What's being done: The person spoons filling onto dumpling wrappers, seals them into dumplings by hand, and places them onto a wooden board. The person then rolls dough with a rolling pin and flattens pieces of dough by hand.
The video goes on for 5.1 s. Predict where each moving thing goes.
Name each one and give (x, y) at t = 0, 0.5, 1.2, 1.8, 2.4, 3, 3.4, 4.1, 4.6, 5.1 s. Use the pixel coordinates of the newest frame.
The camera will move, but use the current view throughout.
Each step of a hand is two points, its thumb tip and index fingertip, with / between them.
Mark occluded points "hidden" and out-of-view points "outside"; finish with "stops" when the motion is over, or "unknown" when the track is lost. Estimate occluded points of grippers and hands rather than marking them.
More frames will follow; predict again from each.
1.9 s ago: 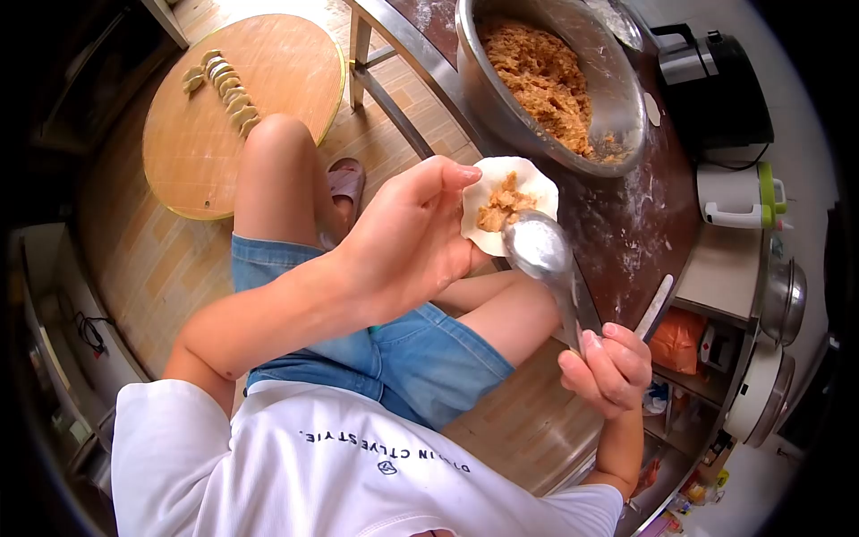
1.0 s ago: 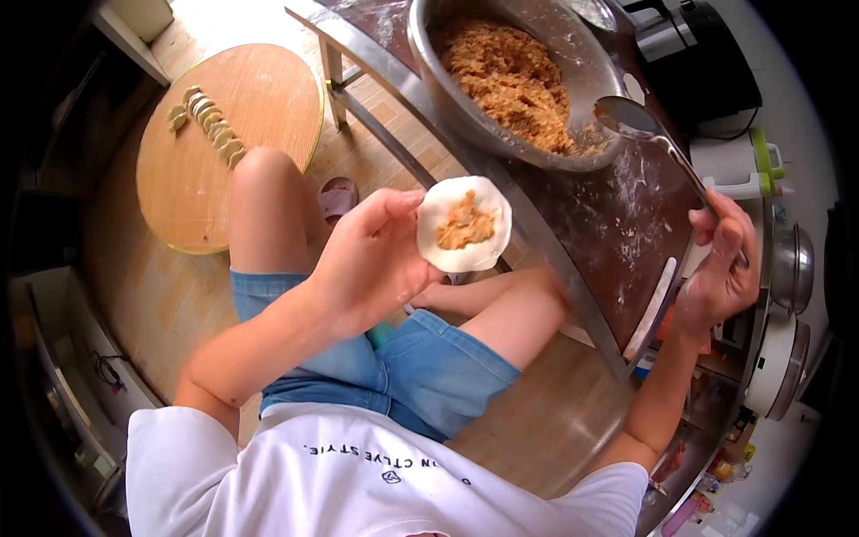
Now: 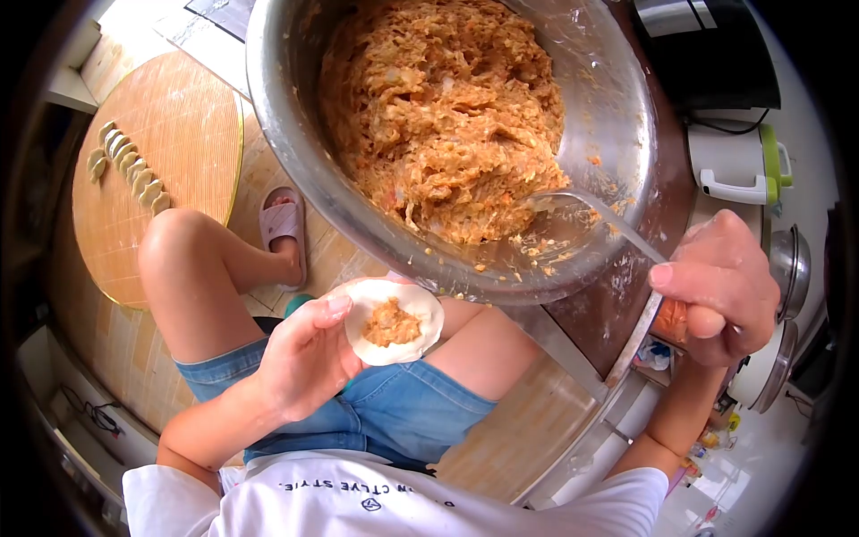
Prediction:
metal spoon: (604, 212) (594, 222) (503, 481) (547, 521) (557, 373) stops
round dumpling wrapper: (393, 321) (402, 322) (409, 466) (383, 492) (361, 473) outside outside outside outside outside
left hand: (347, 296)/(407, 283) (351, 303)/(412, 284) (332, 455)/(448, 424) (294, 474)/(409, 463) (265, 466)/(376, 433) outside/(429, 511) outside outside outside outside
right hand: (694, 355)/(665, 280) (771, 310)/(699, 269) (521, 536)/outside outside (518, 377)/(597, 294) outside outside outside/(423, 520) outside outside

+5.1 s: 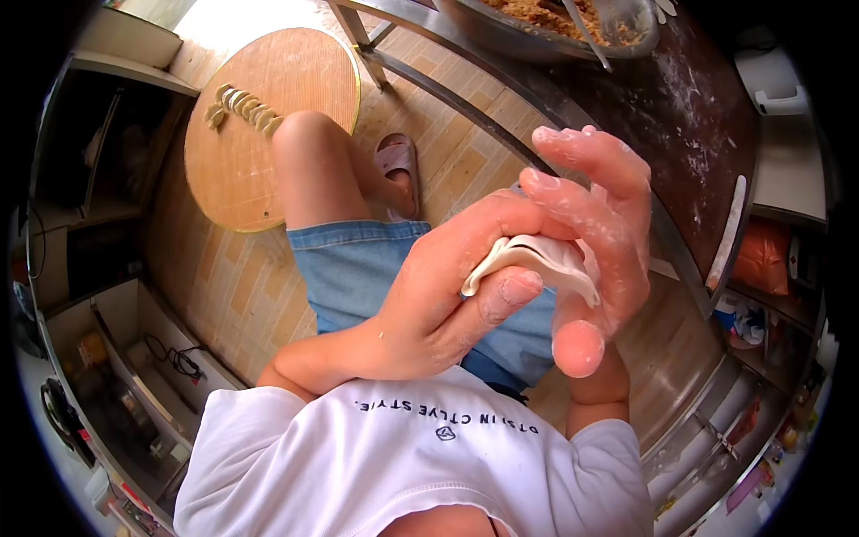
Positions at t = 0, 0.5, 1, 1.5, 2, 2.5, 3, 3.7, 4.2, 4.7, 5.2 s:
round dumpling wrapper: (532, 264) (547, 274) (541, 258) (556, 248) (558, 276) hidden hidden hidden hidden (520, 171) hidden
left hand: (544, 293)/(561, 238) (556, 269)/(560, 280) (560, 284)/(565, 270) (542, 210)/(566, 245) (564, 227)/(553, 274) (574, 243)/(556, 258) (565, 274)/(561, 269) (559, 221)/(548, 227) (552, 180)/(543, 214) (464, 119)/(550, 175) (491, 162)/(559, 199)
right hand: (597, 393)/(520, 184) (643, 251)/(483, 212) (550, 292)/(526, 191) (626, 202)/(510, 194) (628, 217)/(497, 191) (635, 259)/(505, 203) (618, 345)/(506, 218) (604, 256)/(511, 151) (569, 249)/(522, 105) (509, 192)/(536, 126) (506, 200)/(524, 176)

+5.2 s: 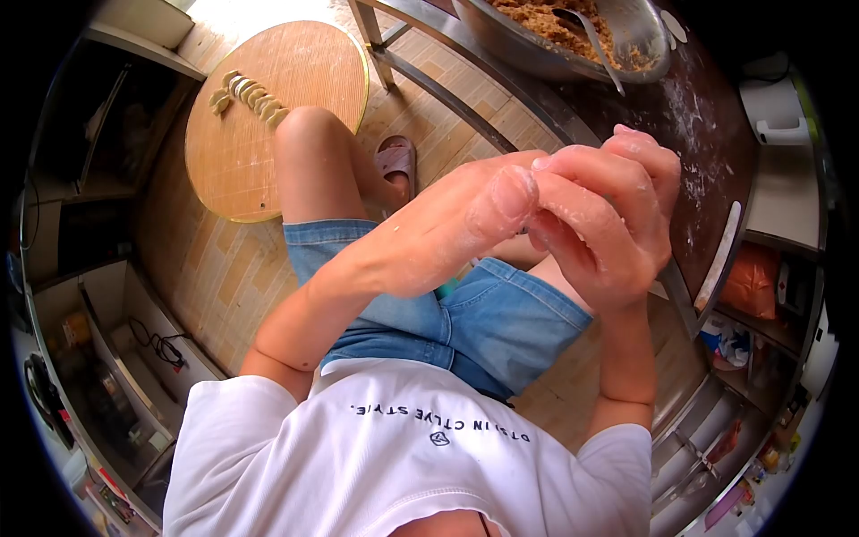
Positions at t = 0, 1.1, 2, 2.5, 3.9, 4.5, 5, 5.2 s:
round dumpling wrapper: hidden outside outside (271, 15) (224, 107) stops
left hand: (525, 174)/(569, 213) outside outside (281, 20)/(283, 6) (225, 110)/(222, 106) (271, 36)/(314, 45) (498, 187)/(490, 229) (500, 170)/(491, 209)
right hand: (519, 210)/(540, 189) (518, 202)/(512, 198) (517, 199)/(509, 202) (511, 207)/(505, 214) (429, 182)/(431, 189) (770, 165)/(707, 182) (668, 35)/(674, 40) (666, 36)/(674, 41)

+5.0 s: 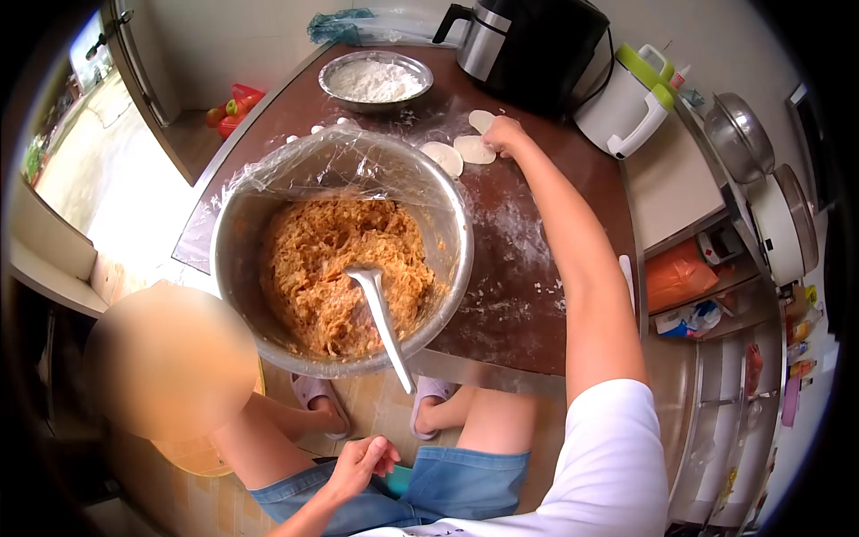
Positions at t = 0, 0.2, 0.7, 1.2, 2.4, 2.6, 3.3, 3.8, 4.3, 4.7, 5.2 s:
metal spoon: (380, 315) (380, 315) (380, 315) (374, 308) (424, 267) (434, 312) (413, 455) (393, 495) (389, 495) (397, 494) (424, 467)
round dumpling wrapper: (474, 149) (474, 151) (512, 418) (350, 474) (331, 448) (301, 476) (315, 491) (318, 533) outside (332, 531) (325, 511)
left hand: (380, 437)/(395, 460) (375, 423)/(388, 446) (414, 453)/(477, 440) (355, 465)/(371, 448) (303, 436)/(344, 411) (267, 436)/(329, 394) (285, 446)/(326, 413) (291, 455)/(348, 457) (292, 468)/(351, 469) (292, 468)/(360, 459) (290, 466)/(348, 442)
right hand: (483, 140)/(491, 141) (480, 147)/(490, 146) (551, 353)/(553, 335) (405, 361)/(368, 341) (481, 227)/(445, 238) (505, 297)/(459, 298) (459, 499)/(451, 503) (456, 522)/outside outside/(475, 526) (473, 529)/(460, 496) (499, 492)/(484, 463)

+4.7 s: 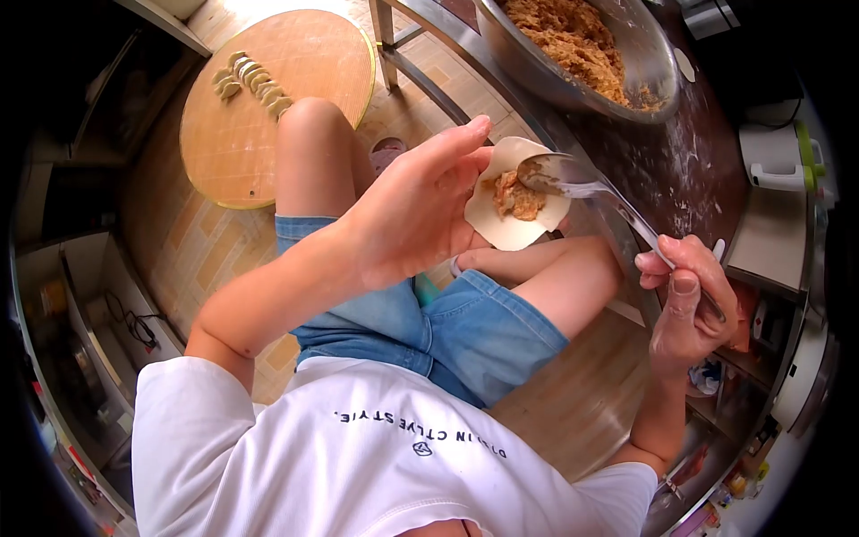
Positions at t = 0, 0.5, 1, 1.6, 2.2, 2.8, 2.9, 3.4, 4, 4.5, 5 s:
metal spoon: (611, 197) (624, 202) (705, 80) (634, 45) (684, 78) (591, 183) (594, 194) (654, 130) (619, 85) stops
round dumpling wrapper: (517, 195) (506, 176) (504, 167) (498, 165) (519, 135) (520, 109) (516, 110) (522, 126) (540, 183) (561, 249) (574, 284)
left hand: (476, 118)/(542, 166) (460, 124)/(531, 147) (461, 117)/(522, 144) (468, 134)/(503, 147) (476, 85)/(534, 112) (472, 56)/(546, 79) (478, 63)/(544, 80) (478, 73)/(548, 96) (465, 97)/(571, 147) (563, 299)/(594, 204) (575, 323)/(616, 185)
right hand: (683, 272)/(664, 239) (682, 266)/(664, 239) (764, 121)/(739, 101) (640, 29)/(644, 37) (759, 84)/(729, 73) (612, 245)/(594, 243) (619, 249)/(605, 246) (758, 220)/(712, 172) (531, 248)/(554, 227) (576, 279)/(615, 264) (574, 311)/(630, 304)

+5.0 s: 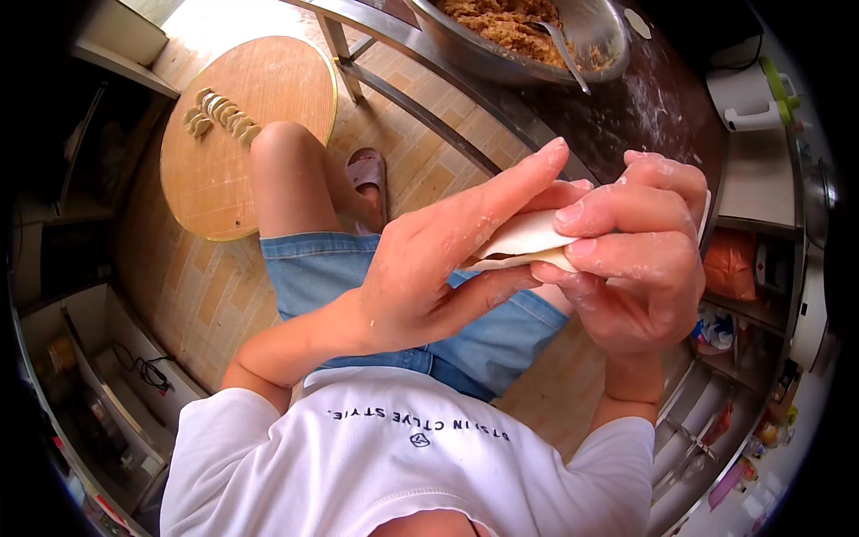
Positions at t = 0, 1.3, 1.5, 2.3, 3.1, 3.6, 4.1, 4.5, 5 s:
round dumpling wrapper: (523, 243) (555, 279) (554, 279) (541, 276) (548, 298) (548, 314) (515, 216) (494, 165) (496, 191)
left hand: (539, 285)/(546, 136) (548, 342)/(561, 217) (559, 330)/(569, 239) (548, 293)/(564, 249) (559, 245)/(546, 265) (557, 275)/(562, 269) (544, 319)/(551, 296) (481, 161)/(508, 178) (488, 206)/(528, 145)
right hand: (527, 269)/(584, 251) (642, 348)/(510, 240) (653, 330)/(510, 252) (602, 352)/(493, 193) (616, 262)/(477, 212) (630, 299)/(469, 238) (603, 356)/(486, 241) (465, 220)/(485, 97) (484, 193)/(531, 66)

